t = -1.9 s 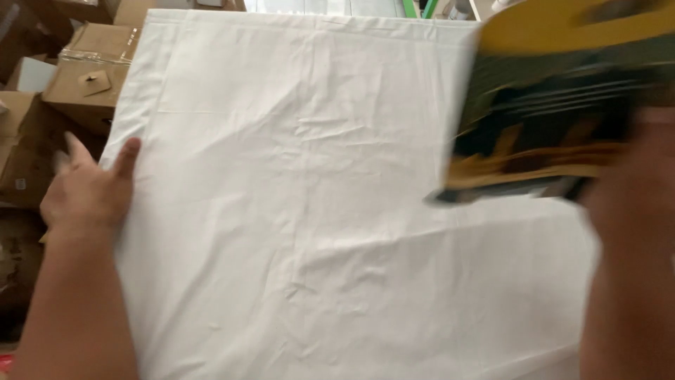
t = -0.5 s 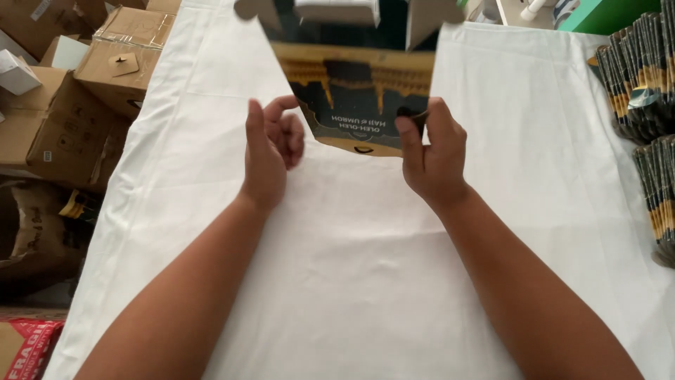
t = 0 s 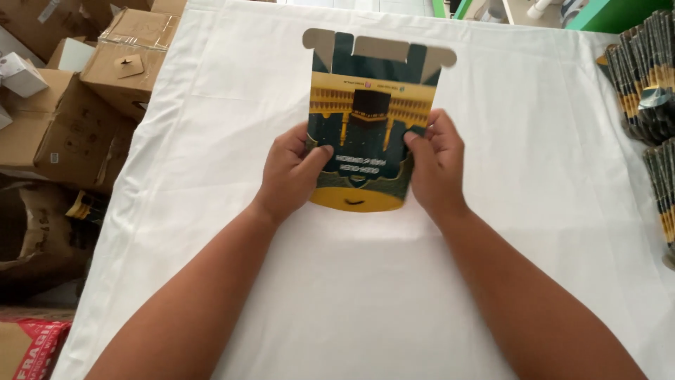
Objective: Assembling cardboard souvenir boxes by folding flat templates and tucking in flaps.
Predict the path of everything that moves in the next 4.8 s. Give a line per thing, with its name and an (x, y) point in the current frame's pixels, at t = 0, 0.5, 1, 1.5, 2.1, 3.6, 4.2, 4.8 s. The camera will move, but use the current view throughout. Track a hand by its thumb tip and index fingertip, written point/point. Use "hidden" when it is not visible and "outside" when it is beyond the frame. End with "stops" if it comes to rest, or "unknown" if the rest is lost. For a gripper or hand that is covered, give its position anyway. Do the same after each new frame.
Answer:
green and yellow cardboard souvenir box: (366, 125) (368, 138) (370, 130) (375, 141) (364, 145) (385, 126) (382, 134) (371, 130)
left hand: (335, 143)/(345, 143) (330, 136)/(343, 133) (337, 128)/(341, 134) (370, 187)/(324, 93) (383, 194)/(310, 97) (361, 124)/(351, 111) (342, 121)/(361, 110) (366, 165)/(351, 69)
right hand: (408, 132)/(409, 128) (408, 130)/(392, 113) (405, 127)/(389, 130) (397, 148)/(401, 89) (391, 173)/(436, 99) (421, 119)/(417, 93) (424, 132)/(415, 114) (400, 167)/(421, 136)

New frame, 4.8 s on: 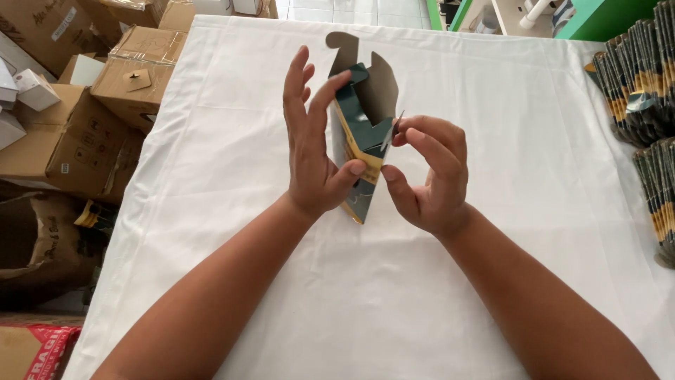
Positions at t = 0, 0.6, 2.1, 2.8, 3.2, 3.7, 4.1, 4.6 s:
green and yellow cardboard souvenir box: (364, 132) (383, 137) (370, 125) (379, 133) (377, 132) (379, 128) (376, 127) (383, 117)
left hand: (359, 163)/(345, 77) (360, 172)/(367, 147) (316, 114)/(320, 76) (394, 190)/(388, 158) (388, 184)/(392, 153) (360, 165)/(370, 135) (366, 164)/(369, 142) (373, 148)/(354, 118)
right hand: (392, 166)/(410, 137) (398, 175)/(417, 140) (398, 142)/(418, 112) (409, 172)/(395, 153) (407, 150)/(411, 141) (400, 157)/(389, 143) (398, 154)/(394, 145) (372, 171)/(366, 150)

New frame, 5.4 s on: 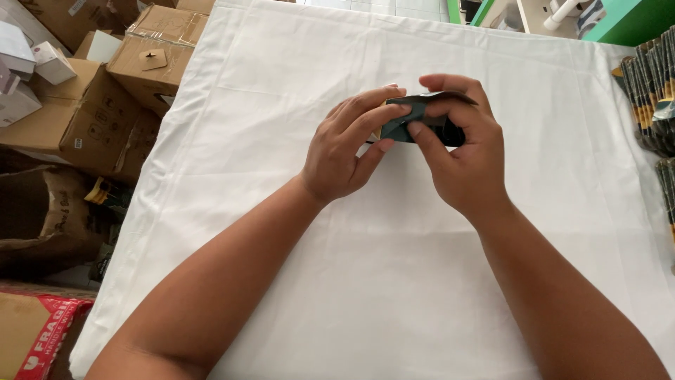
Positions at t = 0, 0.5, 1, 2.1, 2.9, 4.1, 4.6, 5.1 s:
green and yellow cardboard souvenir box: (417, 119) (418, 122) (421, 120) (394, 114) (398, 128) (403, 132) (399, 131) (406, 127)
left hand: (388, 134)/(404, 109) (394, 142)/(402, 112) (395, 143)/(409, 115) (363, 121)/(384, 98) (403, 137)/(405, 131) (402, 131)/(400, 138) (402, 138)/(403, 131) (404, 127)/(389, 141)
right hand: (416, 123)/(415, 119) (419, 122)/(422, 128) (419, 129)/(426, 144) (428, 115)/(415, 91) (415, 123)/(417, 126) (403, 150)/(410, 122) (403, 148)/(405, 125) (403, 143)/(428, 121)

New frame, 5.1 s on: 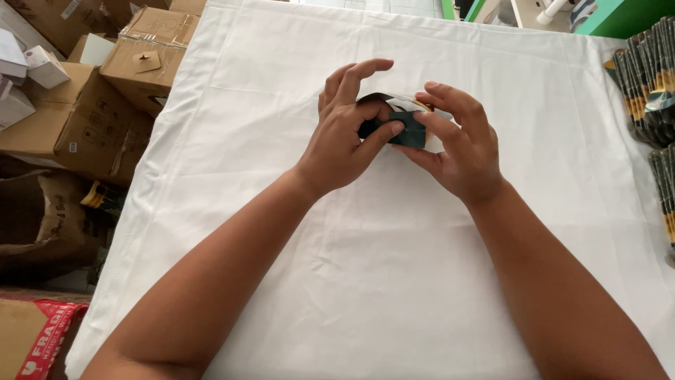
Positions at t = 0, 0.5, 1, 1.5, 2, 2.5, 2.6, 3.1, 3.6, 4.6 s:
green and yellow cardboard souvenir box: (399, 122) (398, 118) (397, 122) (409, 122) (397, 127) (409, 154) (408, 152) (400, 131) (402, 137) (404, 137)
left hand: (397, 123)/(382, 137) (401, 121)/(395, 119) (357, 131)/(361, 110) (405, 204)/(398, 90) (382, 206)/(397, 124) (402, 213)/(410, 154) (404, 211)/(406, 153) (397, 188)/(383, 138) (398, 188)/(377, 143) (412, 191)/(389, 149)
right hand: (396, 139)/(420, 116) (400, 135)/(419, 116) (416, 148)/(441, 112) (421, 182)/(432, 116) (414, 147)/(425, 63) (452, 101)/(427, 101) (449, 96)/(426, 94) (399, 138)/(401, 108) (412, 127)/(432, 104) (414, 126)/(423, 105)

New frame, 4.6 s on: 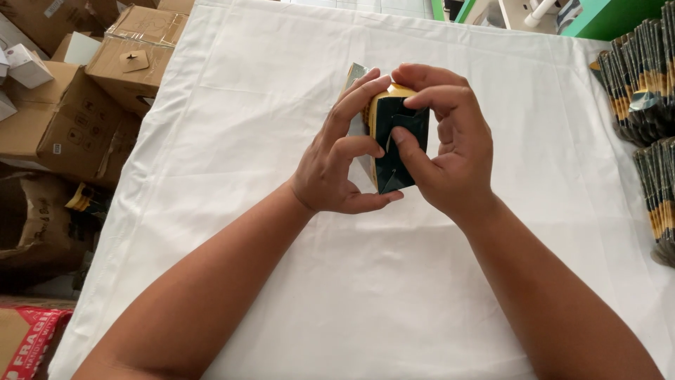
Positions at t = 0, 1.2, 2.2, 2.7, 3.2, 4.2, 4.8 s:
green and yellow cardboard souvenir box: (394, 137) (371, 111) (392, 133) (385, 104) (384, 64) (373, 113) (370, 114)
left hand: (403, 192)/(379, 149) (411, 164)/(357, 120) (376, 162)/(370, 119) (372, 127)/(357, 100) (368, 126)/(338, 95) (390, 129)/(346, 94) (382, 130)/(345, 90)
right hand: (404, 126)/(413, 105) (360, 171)/(421, 61) (399, 155)/(415, 116) (405, 152)/(454, 87) (421, 107)/(414, 100) (415, 127)/(392, 90) (443, 38)/(432, 43)

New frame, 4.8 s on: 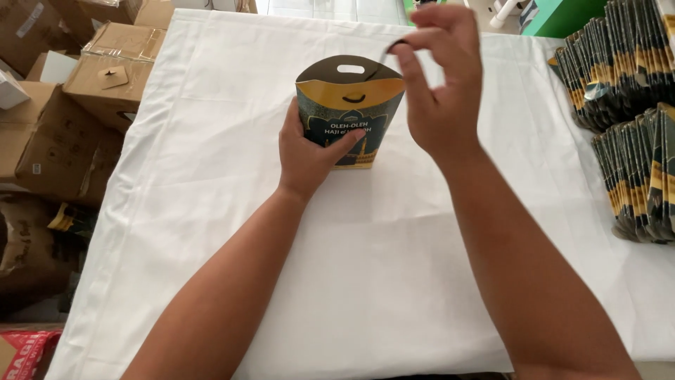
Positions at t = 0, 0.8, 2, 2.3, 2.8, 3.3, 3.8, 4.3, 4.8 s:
green and yellow cardboard souvenir box: (347, 116) (346, 123) (347, 120) (354, 109) (344, 124) (344, 126) (341, 130) stops
left hand: (360, 130)/(323, 95) (337, 115)/(332, 87) (321, 105)/(314, 94) (344, 125)/(328, 77) (330, 110)/(332, 90) (311, 97)/(307, 69) (332, 106)/(339, 106) (337, 114)/(331, 109) (333, 115)/(329, 116)
right hand: (404, 44)/(396, 48) (384, 107)/(376, 103) (368, 110)/(391, 93) (355, 126)/(391, 72) (384, 103)/(408, 61) (381, 95)/(370, 94) (354, 118)/(344, 98) (363, 123)/(381, 101) (369, 105)/(380, 109)

